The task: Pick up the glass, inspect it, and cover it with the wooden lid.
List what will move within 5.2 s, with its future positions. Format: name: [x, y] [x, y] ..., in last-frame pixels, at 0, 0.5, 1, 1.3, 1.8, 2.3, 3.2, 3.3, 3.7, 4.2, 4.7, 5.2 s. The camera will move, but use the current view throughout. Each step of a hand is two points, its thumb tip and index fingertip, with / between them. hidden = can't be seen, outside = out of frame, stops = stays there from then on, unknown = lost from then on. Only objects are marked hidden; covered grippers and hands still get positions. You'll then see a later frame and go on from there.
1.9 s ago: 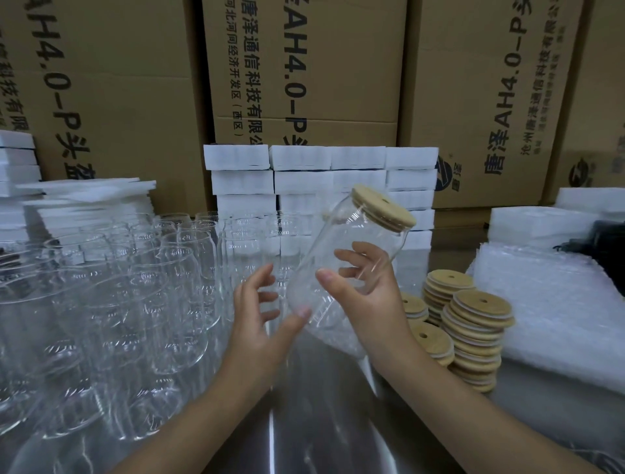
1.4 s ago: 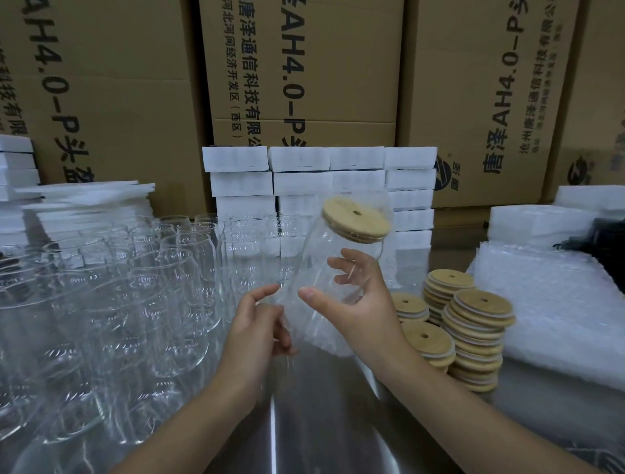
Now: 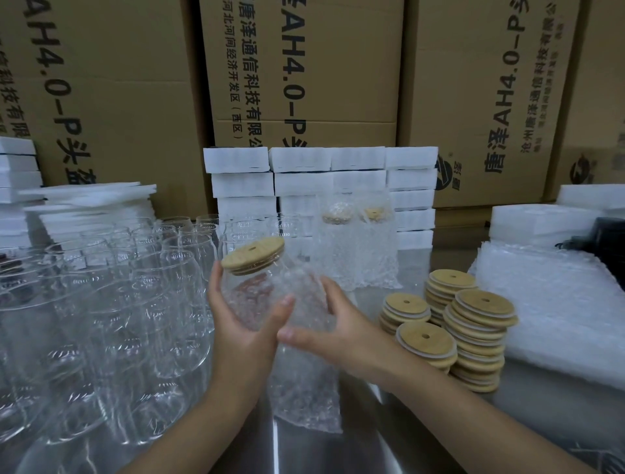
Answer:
clear glass with wooden lid: [273, 303] [321, 269] [331, 281] [334, 285] [321, 289] [361, 220] [394, 257] stops
bubble wrap bag: [293, 347] [318, 288] [333, 268] [337, 263] [328, 264] [355, 212] [396, 250] stops
clear drinking glass: [243, 272] [243, 272] [243, 272] [243, 272] [243, 272] [243, 272] [243, 272] [243, 272] [248, 280] [300, 283] [285, 297] [291, 310]
left hand: [295, 307]/[224, 250] [319, 332]/[268, 255] [331, 361]/[291, 273] [322, 361]/[288, 275] [338, 362]/[281, 272] [343, 360]/[320, 285] [335, 372]/[342, 342] [333, 373]/[340, 344] [333, 373]/[341, 347] [308, 346]/[293, 319] [304, 346]/[282, 329] [303, 352]/[270, 305]
right hand: [273, 343]/[294, 271] [289, 317]/[321, 256] [299, 302]/[330, 250] [314, 288]/[347, 242] [291, 305]/[333, 245] [340, 214]/[388, 183] [304, 209]/[306, 180] [258, 252]/[252, 208] [234, 283]/[263, 275] [289, 297]/[321, 303] [260, 315]/[290, 253] [261, 310]/[308, 280]

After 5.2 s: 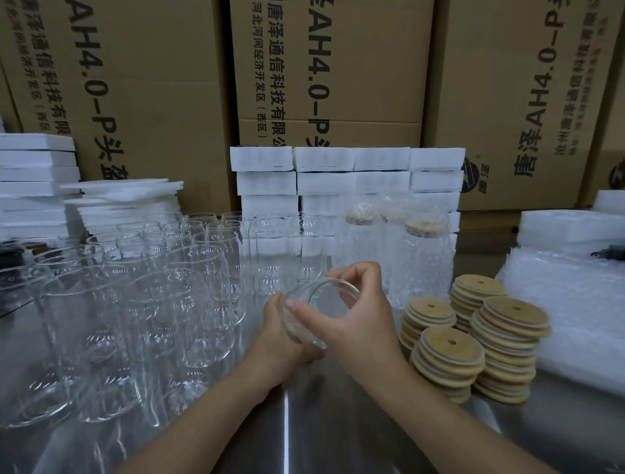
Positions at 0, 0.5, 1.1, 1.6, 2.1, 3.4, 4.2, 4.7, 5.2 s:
clear drinking glass: [314, 309] [321, 309] [317, 292] [317, 292] [325, 303] [309, 308] [325, 311] [324, 315] [321, 291]
left hand: [324, 351]/[292, 302] [342, 351]/[284, 285] [335, 332]/[302, 280] [333, 332]/[308, 295] [339, 343]/[290, 271] [282, 273]/[348, 315] [294, 280]/[360, 334] [297, 289]/[362, 323] [340, 307]/[345, 293]
right hand: [289, 307]/[335, 279] [356, 255]/[355, 265] [358, 260]/[339, 250] [327, 290]/[334, 243] [314, 280]/[339, 262] [282, 329]/[301, 260] [308, 288]/[321, 273] [326, 278]/[313, 274] [328, 283]/[315, 252]

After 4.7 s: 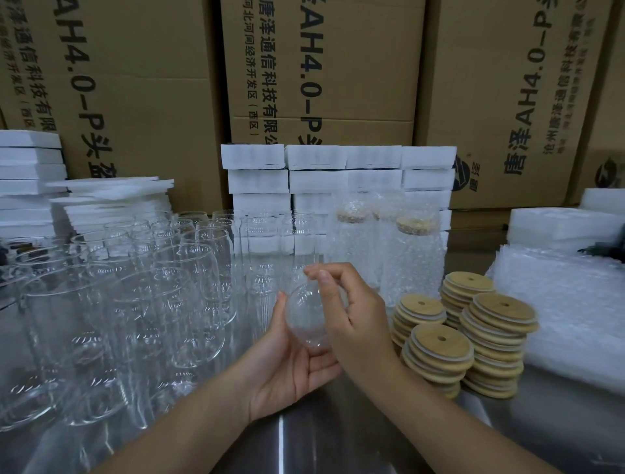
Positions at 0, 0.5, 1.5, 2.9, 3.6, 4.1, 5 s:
clear drinking glass: [314, 313] [312, 289] [349, 278] [322, 297] [314, 295] [319, 300] [325, 303]
round wooden lid: [422, 305] [422, 305] [422, 305] [422, 305] [401, 263] [386, 235] [333, 255]
left hand: [288, 288]/[352, 321] [330, 305]/[336, 291] [357, 342]/[321, 273] [346, 337]/[302, 278] [338, 332]/[292, 275] [338, 348]/[291, 278] [335, 359]/[302, 282]
right hand: [316, 275]/[303, 272] [318, 281]/[305, 250] [355, 252]/[391, 228] [336, 258]/[341, 264] [383, 308]/[404, 286] [366, 231]/[403, 206] [334, 258]/[333, 241]

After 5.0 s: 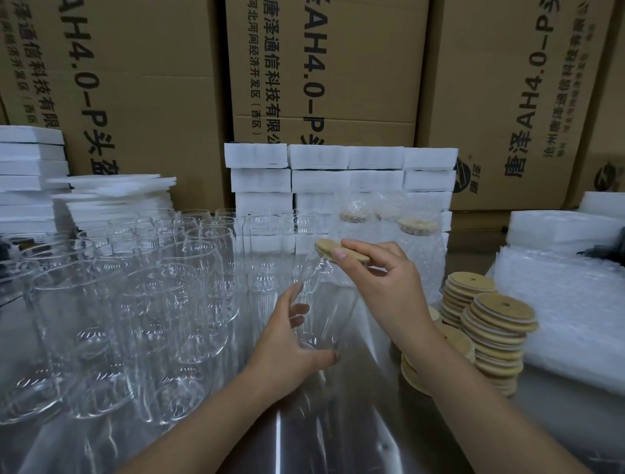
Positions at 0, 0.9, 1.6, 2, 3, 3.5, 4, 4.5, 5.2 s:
clear drinking glass: [328, 301] [315, 297] [301, 283] [297, 275] [296, 276] [285, 267] [290, 273] [309, 278] [344, 270]
round wooden lid: [341, 252] [321, 241] [304, 227] [299, 226] [276, 211] [266, 208] [266, 211] [317, 224] [374, 221]
bubble wrap bag: [566, 298] [548, 304] [411, 269] [343, 307] [344, 332] [340, 310] [344, 320] [329, 340] [332, 320]
left hand: [337, 357]/[305, 281] [331, 338]/[293, 277] [331, 322]/[280, 264] [327, 322]/[275, 261] [334, 319]/[286, 257] [327, 310]/[267, 247] [326, 314]/[280, 255] [317, 309]/[291, 250] [296, 291]/[302, 295]
right hand: [339, 256]/[338, 240] [507, 252]/[525, 245] [383, 225]/[391, 241] [328, 324]/[324, 319] [319, 305]/[316, 308] [346, 312]/[316, 313] [316, 320]/[306, 278] [289, 329]/[310, 271] [313, 278]/[361, 250]

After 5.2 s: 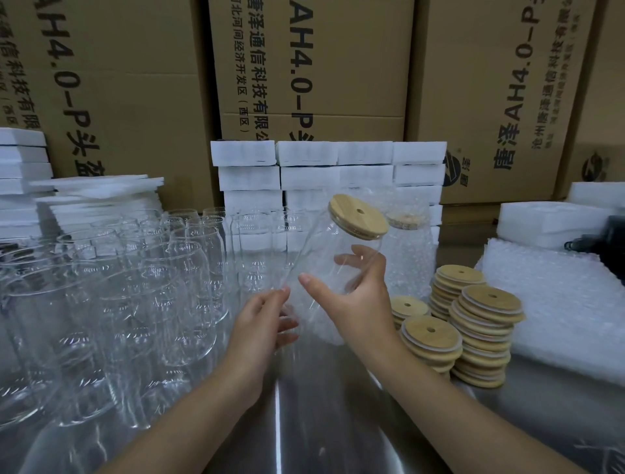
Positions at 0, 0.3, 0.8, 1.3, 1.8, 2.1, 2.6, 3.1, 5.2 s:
clear drinking glass: [330, 266] [322, 274] [335, 271] [286, 290] [269, 285] [290, 261] [317, 273] [319, 291] [357, 248]
round wooden lid: [357, 216] [337, 231] [368, 224] [283, 236] [242, 227] [273, 200] [332, 216] [331, 247] [358, 217]
bubble wrap bag: [317, 318] [309, 323] [313, 307] [306, 331] [291, 312] [302, 285] [315, 283] [319, 277] [356, 241]
left hand: [284, 289]/[290, 293] [277, 284]/[282, 274] [340, 337]/[296, 250] [326, 311]/[267, 251] [281, 283]/[221, 239] [328, 321]/[275, 248] [342, 346]/[278, 245] [345, 344]/[282, 252] unknown
right hand: [298, 275]/[348, 246] [286, 295]/[339, 258] [312, 266]/[352, 249] [306, 273]/[306, 249] [263, 348]/[287, 269] [279, 318]/[313, 250] [292, 299]/[312, 252] [298, 285]/[342, 226] unknown

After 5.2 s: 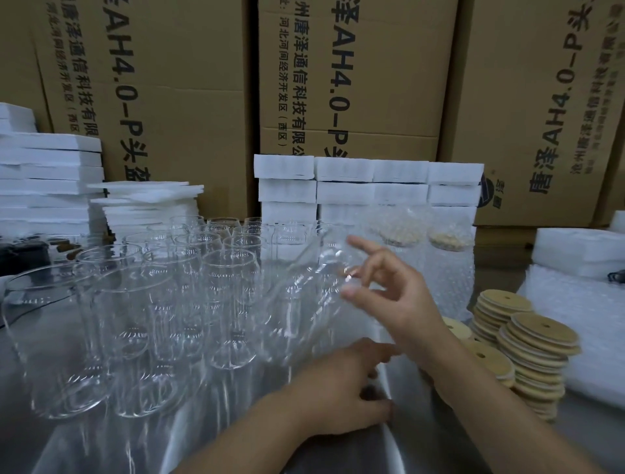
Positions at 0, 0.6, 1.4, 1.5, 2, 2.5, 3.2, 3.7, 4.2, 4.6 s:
clear drinking glass: hidden [332, 295] [340, 309] [343, 308] [347, 310] [341, 303] [328, 295] [330, 306] [333, 315] [338, 315]

